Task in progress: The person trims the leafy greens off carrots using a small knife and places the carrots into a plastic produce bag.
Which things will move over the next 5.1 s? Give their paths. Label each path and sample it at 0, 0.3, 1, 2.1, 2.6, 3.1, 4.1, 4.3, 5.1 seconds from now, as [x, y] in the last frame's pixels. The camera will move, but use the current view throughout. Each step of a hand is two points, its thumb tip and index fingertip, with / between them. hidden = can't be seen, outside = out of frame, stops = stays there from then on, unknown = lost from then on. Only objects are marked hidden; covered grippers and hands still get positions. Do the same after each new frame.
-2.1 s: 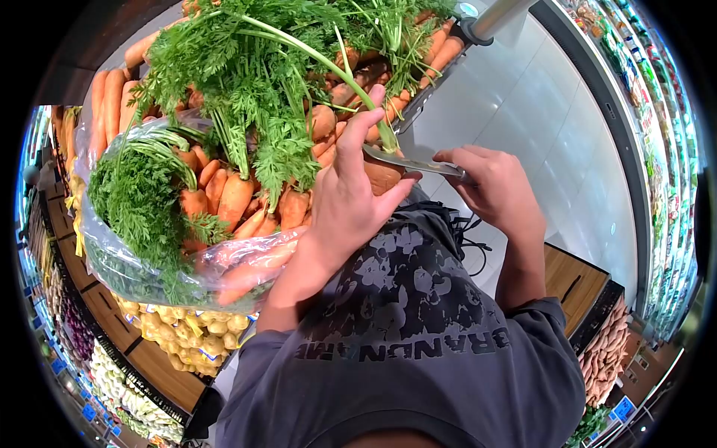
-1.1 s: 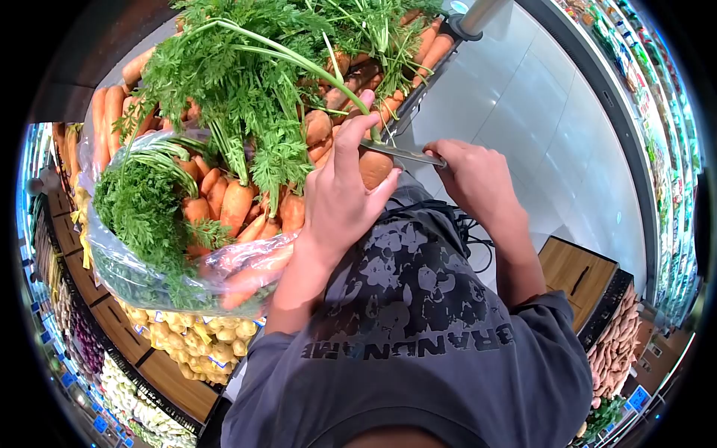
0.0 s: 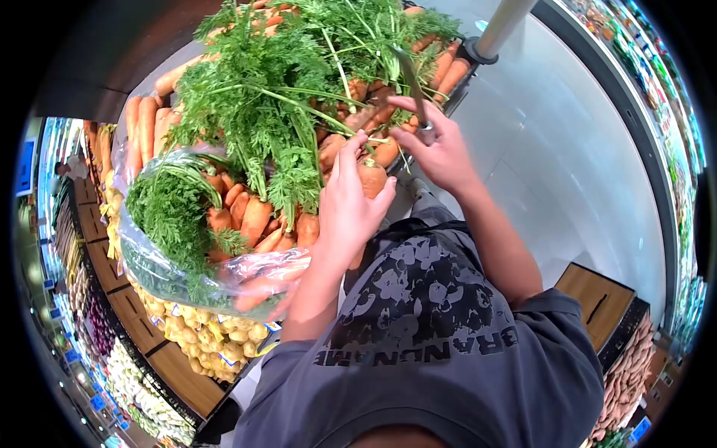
small curved knife: [417, 99] [327, 96] outside outside outside [289, 31] [367, 155] [364, 163] [480, 172]
carrot: [367, 188] [349, 183] [319, 144] [194, 45] [221, 43] hidden hidden hidden hidden
carrot: hidden hidden hidden hidden hidden [289, 226] [280, 195] [278, 184] [456, 171]
leafy carrot top: [286, 99] [268, 93] outside [248, 33] [256, 41] hidden hidden hidden hidden
left hand: [392, 179]/[361, 132] [368, 167]/[325, 136] [340, 112]/[312, 97] [162, 46]/[155, 73] [214, 40]/[207, 31] unknown
right hand: [389, 135]/[392, 101] [321, 129]/[328, 98] outside [271, 0]/[272, 2] [261, 20]/[259, 20] unknown

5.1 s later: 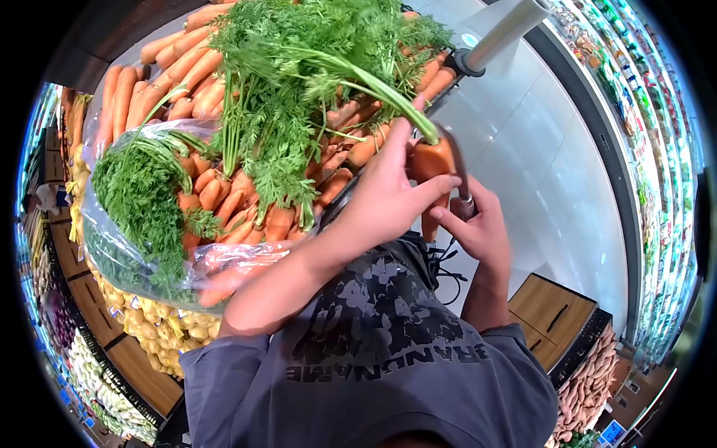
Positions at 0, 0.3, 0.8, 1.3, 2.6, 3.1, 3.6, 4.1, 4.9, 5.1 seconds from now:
small curved knife: [462, 179] [547, 177] [566, 160] [433, 112] [372, 90] [384, 106] [380, 124] [396, 115] [405, 111] [401, 108]
carrot: [431, 177] [507, 166] [489, 123] [364, 140] [336, 140] [349, 142] [342, 145] [336, 148] [358, 156] [358, 159]
left hand: [452, 181]/[423, 99] [536, 174]/[518, 112] [533, 119]/[517, 73] [407, 102]/[386, 99] [365, 111]/[343, 89] [381, 107]/[374, 70] [384, 102]/[375, 65] [376, 108]/[359, 63] [389, 120]/[385, 89] [390, 120]/[387, 88]
right hand: [433, 212]/[441, 177] [494, 197]/[494, 182] [528, 154]/[531, 147] [427, 121]/[428, 114] [387, 105]/[403, 110] [391, 109]/[398, 109] [386, 124]/[392, 135] [414, 121]/[424, 140] [426, 114]/[435, 109] [421, 116]/[434, 109]

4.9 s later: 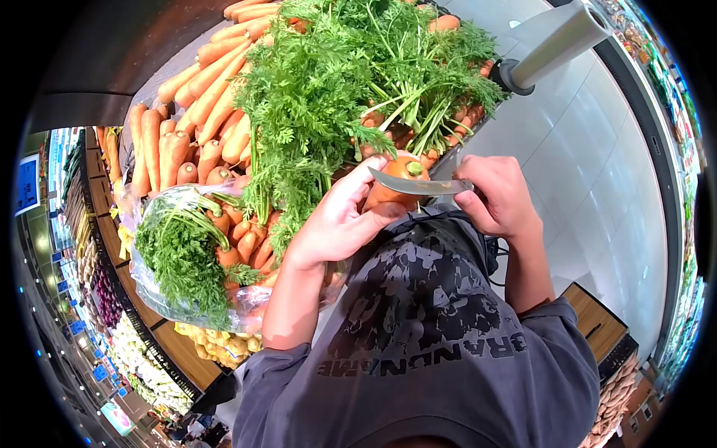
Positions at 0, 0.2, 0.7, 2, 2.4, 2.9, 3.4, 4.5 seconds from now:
small curved knife: [428, 187] [423, 182] [419, 124] [160, 52] [160, 60] [159, 80] [219, 52] [253, 224]
carrot: [394, 188] [394, 191] [397, 199] [141, 83] [166, 81] [167, 89] [168, 67] hidden
left hand: [404, 212]/[406, 161] [406, 210]/[408, 160] [411, 224]/[415, 167] [125, 75]/[119, 78] [149, 90]/[143, 88] [170, 136]/[172, 108] [155, 109]/[163, 85] [230, 295]/[218, 272]
right hand: [450, 193]/[462, 182] [444, 194]/[461, 182] [439, 149]/[461, 157] [179, 95]/[203, 88] [177, 99]/[199, 93] [189, 122]/[207, 111] [237, 100]/[253, 85] [282, 253]/[280, 222]

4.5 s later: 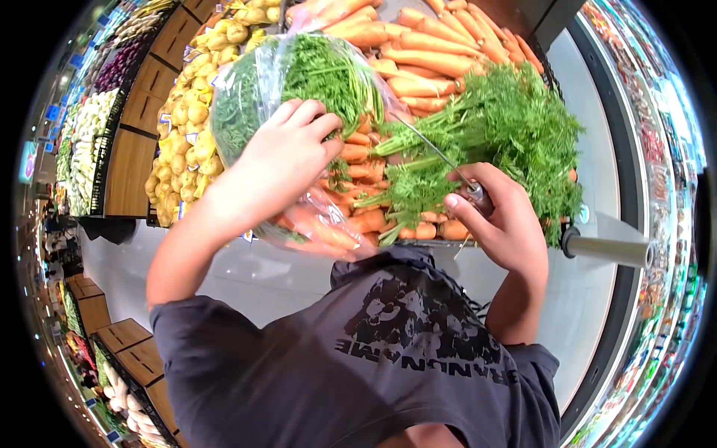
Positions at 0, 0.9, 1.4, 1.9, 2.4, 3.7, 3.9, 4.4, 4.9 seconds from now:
small curved knife: [446, 160] [448, 230] [475, 256] [455, 281] [478, 257] [505, 257] [503, 259] [500, 264] [463, 233]
carrot: hidden [374, 175] [403, 195] [408, 264] [448, 249] [494, 270] [483, 247] [436, 220] [407, 201]
left hand: [319, 172]/[338, 146] [377, 232]/[374, 213] [415, 205]/[414, 167] [438, 236]/[448, 241] [461, 264]/[465, 238] [501, 291]/[489, 254] [494, 268]/[481, 229] [470, 206]/[465, 183] [434, 161]/[443, 153]
right hand: [450, 199]/[461, 181] [439, 253]/[442, 251] [442, 268]/[443, 263] [443, 286]/[445, 279] [480, 280]/[487, 278] [506, 250]/[514, 254] [504, 248]/[512, 255] [494, 276]/[500, 281] [472, 248]/[477, 242]

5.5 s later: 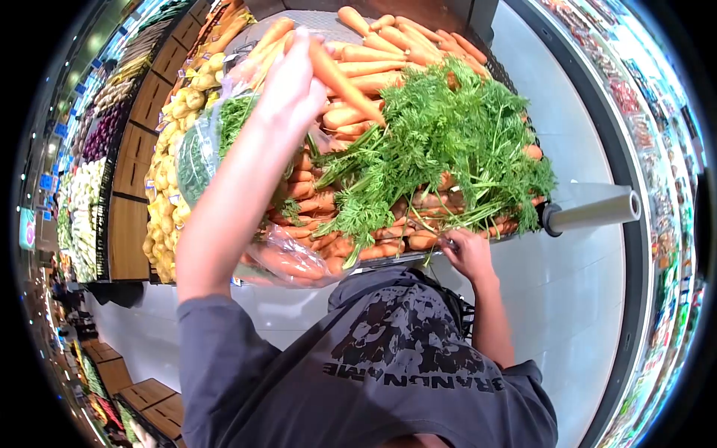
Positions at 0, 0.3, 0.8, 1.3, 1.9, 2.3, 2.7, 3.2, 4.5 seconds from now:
small curved knife: [445, 241] [460, 250] [472, 247] [423, 233] [363, 241] [373, 235] [368, 250] [373, 251] [518, 423]
carrot: [338, 81] [327, 34] [341, 39] hidden hidden hidden hidden hidden hidden
carrot: hidden hidden hidden hidden hidden [308, 207] [315, 202] [303, 200] [470, 410]
left hand: [304, 29]/[318, 32] outside [318, 26]/[315, 28] [348, 27]/[356, 39] [246, 222]/[239, 209] [299, 248]/[298, 235] [318, 231]/[317, 223] [320, 218]/[315, 208] [465, 416]/[515, 385]
right hand: [442, 244]/[447, 240] [457, 255]/[464, 251] [468, 251]/[474, 247] [431, 240]/[430, 229] [351, 241]/[352, 232] [358, 254]/[364, 251] [356, 268]/[359, 262] [360, 265]/[362, 257] [454, 358]/[491, 327]

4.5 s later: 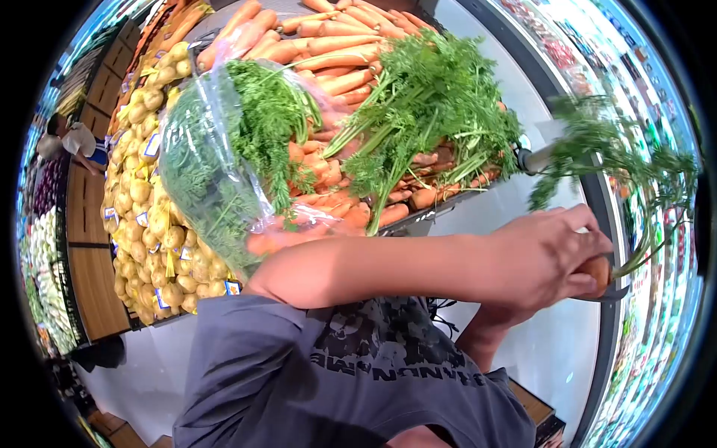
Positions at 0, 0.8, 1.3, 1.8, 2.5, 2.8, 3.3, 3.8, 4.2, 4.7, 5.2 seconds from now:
small curved knife: [599, 298] [452, 218] [442, 208] [447, 197] [443, 209] [468, 210] [459, 189] [456, 188] [454, 186] [489, 203] [478, 172]
carrot: [589, 276] [414, 208] [424, 214] [439, 196] [444, 184] [441, 186] [434, 183] [363, 58] [327, 16] [360, 24] hidden
left hand: [588, 283]/[601, 247] [420, 218]/[407, 201] [428, 225]/[414, 202] [436, 209]/[429, 178] [439, 201]/[436, 167] [439, 202]/[431, 171] [441, 195]/[426, 171] [389, 75]/[366, 50] [328, 27]/[332, 7] [358, 18]/[354, 19] [411, 0]/[408, 2]
right hand: [527, 270]/[539, 238] [449, 227]/[451, 219] [455, 221]/[458, 222] [460, 206]/[465, 213] [448, 216]/[459, 219] [464, 218]/[472, 218] [456, 200]/[451, 196] [458, 197]/[459, 194] [460, 199]/[462, 197] [494, 219]/[482, 213] [489, 196]/[466, 181]

